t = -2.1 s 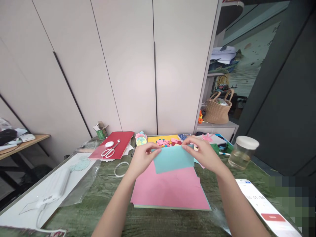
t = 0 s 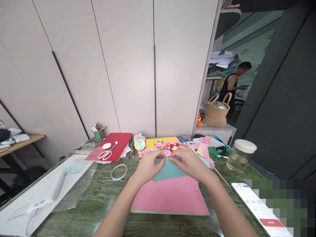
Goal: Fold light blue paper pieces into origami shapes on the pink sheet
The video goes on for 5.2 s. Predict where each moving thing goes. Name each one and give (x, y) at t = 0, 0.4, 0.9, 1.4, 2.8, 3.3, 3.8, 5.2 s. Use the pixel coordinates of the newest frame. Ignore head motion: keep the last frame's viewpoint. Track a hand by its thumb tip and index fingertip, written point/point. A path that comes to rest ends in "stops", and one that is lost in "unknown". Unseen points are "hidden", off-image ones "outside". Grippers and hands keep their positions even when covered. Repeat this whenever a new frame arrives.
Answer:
light blue paper sheet: (168, 170) (176, 165) (173, 161) (171, 169) (167, 165) (167, 172) (162, 164) (175, 168)
left hand: (164, 159)/(169, 160) (155, 154)/(158, 156) (153, 149)/(155, 149) (164, 159)/(167, 162) (161, 155)/(162, 156) (164, 160)/(164, 163) (155, 154)/(155, 156) (161, 163)/(164, 166)
right hand: (171, 159)/(170, 161) (186, 148)/(185, 152) (182, 151)/(181, 154) (173, 157)/(172, 159) (176, 151)/(172, 147) (173, 158)/(171, 160) (193, 145)/(193, 147) (179, 155)/(178, 158)

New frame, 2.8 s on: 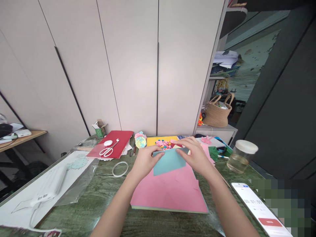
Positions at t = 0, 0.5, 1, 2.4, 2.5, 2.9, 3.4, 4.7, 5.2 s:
light blue paper sheet: (169, 163) (170, 169) (165, 162) (177, 166) (175, 166) (180, 166) (175, 175) (168, 167) (165, 160)
left hand: (163, 153)/(164, 154) (167, 158)/(167, 161) (158, 152)/(157, 153) (164, 161)/(167, 164) (159, 158)/(164, 161) (159, 154)/(162, 154) (167, 162)/(170, 166) (166, 159)/(166, 159) (160, 152)/(160, 154)
right hand: (178, 149)/(174, 145) (176, 157)/(173, 158) (195, 144)/(195, 146) (182, 153)/(180, 156) (188, 150)/(186, 153) (190, 153)/(188, 156) (178, 159)/(178, 162) (171, 158)/(168, 158) (184, 152)/(183, 154)

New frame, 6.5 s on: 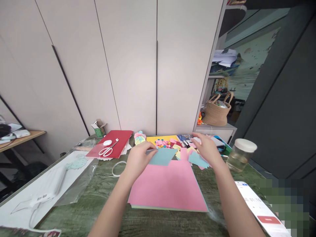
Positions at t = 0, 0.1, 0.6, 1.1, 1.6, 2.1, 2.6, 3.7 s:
light blue paper sheet: (162, 157) (167, 162) (165, 169) (162, 158) (165, 160) (173, 164) (185, 158) (186, 179)
left hand: (156, 151)/(157, 150) (160, 154)/(162, 153) (167, 156)/(167, 157) (153, 145)/(154, 147) (156, 145)/(156, 147) (168, 157)/(171, 157) (158, 155)/(161, 159) (168, 158)/(170, 155)
right hand: (193, 141)/(192, 135) (182, 146)/(178, 140) (172, 156)/(170, 158) (188, 151)/(188, 155) (181, 148)/(177, 146) (176, 153)/(174, 154) (198, 138)/(196, 140) (177, 162)/(170, 148)

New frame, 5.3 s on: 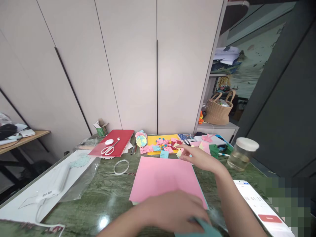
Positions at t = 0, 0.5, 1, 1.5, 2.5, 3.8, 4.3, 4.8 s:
light blue paper sheet: (200, 230) (172, 161) (177, 162) (177, 167) (173, 175) (172, 169) (167, 162) (166, 164)
left hand: (199, 225)/(204, 219) (171, 152)/(173, 150) (166, 150)/(165, 157) (162, 149)/(162, 141) (170, 160)/(174, 161) (159, 152)/(157, 156) (154, 146)/(153, 150) (153, 145)/(153, 147)
right hand: (182, 157)/(176, 148) (171, 160)/(169, 137) (182, 146)/(180, 135) (181, 149)/(177, 146) (176, 159)/(174, 160) (186, 148)/(185, 151) (186, 142)/(185, 145) (188, 145)/(186, 144)

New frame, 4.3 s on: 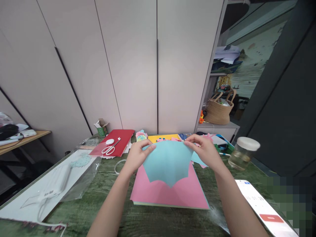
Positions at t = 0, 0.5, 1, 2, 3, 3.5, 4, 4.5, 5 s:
light blue paper sheet: (168, 162) (167, 164) (168, 155) (170, 150) (157, 140) (155, 137) (158, 136) (157, 135) (158, 133)
left hand: (155, 145)/(154, 150) (154, 145)/(154, 146) (146, 138)/(146, 133) (155, 144)/(155, 134) (154, 144)/(151, 131) (152, 143)/(151, 134) (158, 146)/(156, 134) (154, 145)/(154, 136) (158, 146)/(157, 135)
right hand: (187, 142)/(186, 144) (189, 144)/(187, 144) (195, 137)/(194, 138) (194, 135)/(194, 136) (192, 137)/(191, 132) (193, 137)/(192, 133) (192, 136)/(190, 136) (196, 133)/(195, 133) (190, 137)/(187, 132)

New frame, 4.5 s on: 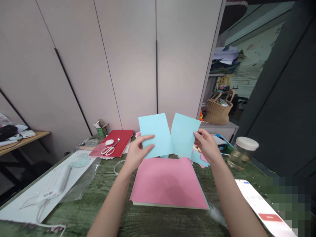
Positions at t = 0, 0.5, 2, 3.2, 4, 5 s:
light blue paper sheet: (156, 135) (158, 134) (155, 129) (151, 129) (171, 140) (164, 150)
light blue paper half sheet: (184, 135) (182, 134) (188, 130) (196, 129) (172, 140) (166, 150)
left hand: (154, 145)/(154, 136) (158, 147)/(156, 135) (154, 146)/(154, 135) (151, 147)/(150, 132) (166, 159)/(168, 141) (151, 139)/(158, 135)
right hand: (195, 133)/(194, 133) (189, 137)/(186, 132) (198, 132)/(196, 132) (201, 136)/(207, 128) (185, 139)/(185, 126) (178, 145)/(172, 135)

